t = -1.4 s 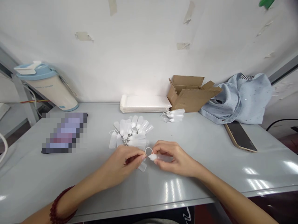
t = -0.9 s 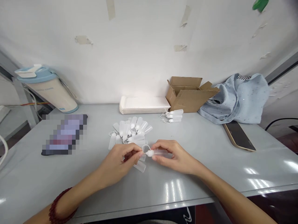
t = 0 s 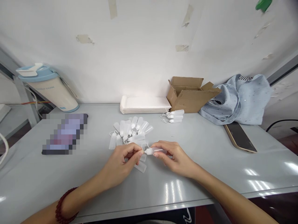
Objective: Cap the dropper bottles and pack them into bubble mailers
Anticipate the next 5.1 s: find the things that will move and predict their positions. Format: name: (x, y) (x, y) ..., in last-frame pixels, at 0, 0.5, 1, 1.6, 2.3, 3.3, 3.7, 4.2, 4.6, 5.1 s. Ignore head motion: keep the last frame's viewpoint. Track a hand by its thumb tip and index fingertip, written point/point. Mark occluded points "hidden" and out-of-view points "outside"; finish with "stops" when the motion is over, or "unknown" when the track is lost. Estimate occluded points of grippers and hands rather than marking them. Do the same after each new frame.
translucent dropper bottle with tethered cap: (155, 151) (156, 148) (154, 152) (140, 154) (137, 152) stops
translucent dropper bottle with tethered cap: hidden hidden hidden hidden hidden (175, 118) (168, 124) (160, 137) (160, 140) (161, 137)
left hand: (143, 152)/(142, 160) (142, 148)/(140, 158) (144, 152)/(139, 163) (128, 152)/(120, 163) (128, 145)/(116, 159) (129, 141)/(121, 157) (136, 144)/(126, 161) (142, 147)/(145, 144) (144, 149)/(144, 153) (141, 146)/(140, 154)
right hand: (154, 153)/(149, 152) (156, 150)/(151, 149) (154, 154)/(149, 152) (153, 153)/(150, 148) (181, 124)/(176, 120) (177, 120)/(174, 118) (175, 124)/(171, 126) (168, 134)/(164, 140) (167, 137)/(164, 143) (168, 134)/(167, 141)

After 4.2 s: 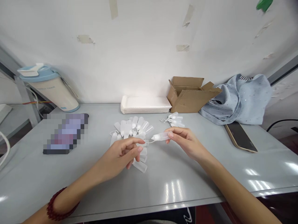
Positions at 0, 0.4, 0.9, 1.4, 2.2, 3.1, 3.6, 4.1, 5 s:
translucent dropper bottle with tethered cap: (161, 137) (160, 139) (162, 137) (158, 142) (159, 146) (159, 155) (161, 149) stops
left hand: (143, 146)/(145, 143) (145, 149)/(145, 152) (142, 146)/(141, 154) (144, 150)/(146, 156) (143, 153)/(146, 160) (145, 160)/(143, 171) (143, 157)/(148, 154) (143, 157)/(147, 161) (143, 157)/(147, 158)
right hand: (169, 134)/(165, 139) (168, 136)/(165, 143) (169, 134)/(168, 140) (165, 138)/(162, 144) (158, 146)/(156, 149) (153, 158)/(153, 160) (156, 149)/(156, 153) (155, 152)/(155, 156) (156, 151)/(155, 155)

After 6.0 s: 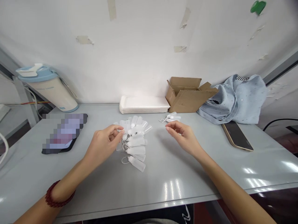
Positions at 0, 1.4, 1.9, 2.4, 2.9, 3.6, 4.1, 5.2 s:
translucent dropper bottle with tethered cap: hidden (169, 131) (167, 145) (162, 147) (160, 152) (160, 152) (159, 153) (159, 155)
left hand: (124, 132)/(124, 132) (129, 137)/(131, 138) (140, 149)/(144, 146) (142, 153)/(144, 159) (143, 155)/(145, 161) (142, 157)/(145, 162) (141, 157)/(144, 163) (144, 159)/(142, 171)
right hand: (167, 128)/(166, 129) (168, 129)/(169, 136) (165, 139)/(168, 151) (160, 143)/(163, 153) (158, 149)/(159, 157) (156, 149)/(159, 158) (154, 153)/(158, 158) (154, 158)/(155, 158)

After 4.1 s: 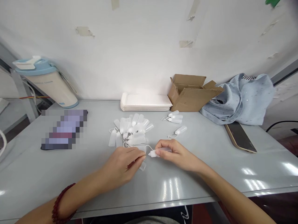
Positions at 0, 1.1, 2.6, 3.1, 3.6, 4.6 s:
translucent dropper bottle with tethered cap: (160, 152) (160, 154) (160, 154) (136, 129) (137, 128) hidden
translucent dropper bottle with tethered cap: (181, 130) (181, 130) (181, 130) (181, 130) (180, 131) (164, 147)
left hand: (142, 156)/(145, 162) (144, 158)/(142, 170) (145, 157)/(141, 169) (126, 128)/(123, 136) (122, 124)/(117, 135) (142, 150)/(144, 151)
right hand: (155, 152)/(159, 158) (155, 158)/(156, 158) (155, 156)/(156, 158) (176, 131)/(172, 129) (185, 134)/(177, 132) (163, 148)/(153, 148)

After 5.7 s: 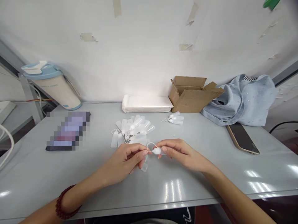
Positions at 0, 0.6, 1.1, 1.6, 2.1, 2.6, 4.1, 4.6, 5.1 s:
translucent dropper bottle with tethered cap: (162, 151) (161, 152) (159, 153) (160, 154) (159, 158) (159, 156) (139, 130) (140, 130) hidden
translucent dropper bottle with tethered cap: (176, 122) (176, 122) (176, 122) (176, 122) (176, 122) (176, 122) (173, 126) (173, 127) (163, 142)
left hand: (148, 151)/(149, 161) (146, 151)/(148, 161) (147, 156)/(149, 161) (145, 156)/(145, 165) (146, 160)/(146, 172) (146, 157)/(147, 166) (128, 135)/(122, 147) (134, 141)/(134, 145) (143, 147)/(145, 154)
right hand: (162, 147)/(151, 149) (159, 150)/(149, 151) (158, 151)/(150, 154) (156, 153)/(150, 155) (155, 157)/(148, 158) (156, 154)/(148, 156) (173, 128)/(171, 125) (176, 124)/(172, 129) (165, 137)/(162, 142)

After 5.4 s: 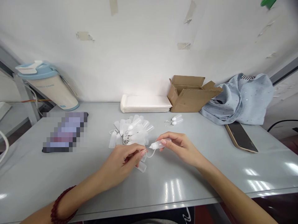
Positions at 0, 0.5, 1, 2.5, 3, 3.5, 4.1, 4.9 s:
translucent dropper bottle with tethered cap: (159, 145) (158, 146) (156, 151) (157, 150) (157, 152) (153, 142) (138, 130) (138, 131)
left hand: (143, 151)/(147, 158) (144, 151)/(146, 160) (143, 156)/(135, 169) (144, 155)/(145, 164) (145, 158)/(146, 168) (139, 145)/(140, 152) (129, 132)/(124, 142) (125, 131)/(124, 136)
right hand: (161, 140)/(157, 144) (160, 142)/(156, 146) (158, 147)/(154, 153) (159, 146)/(154, 151) (157, 148)/(153, 154) (161, 143)/(157, 141) (179, 125)/(174, 123) (183, 125)/(174, 121)

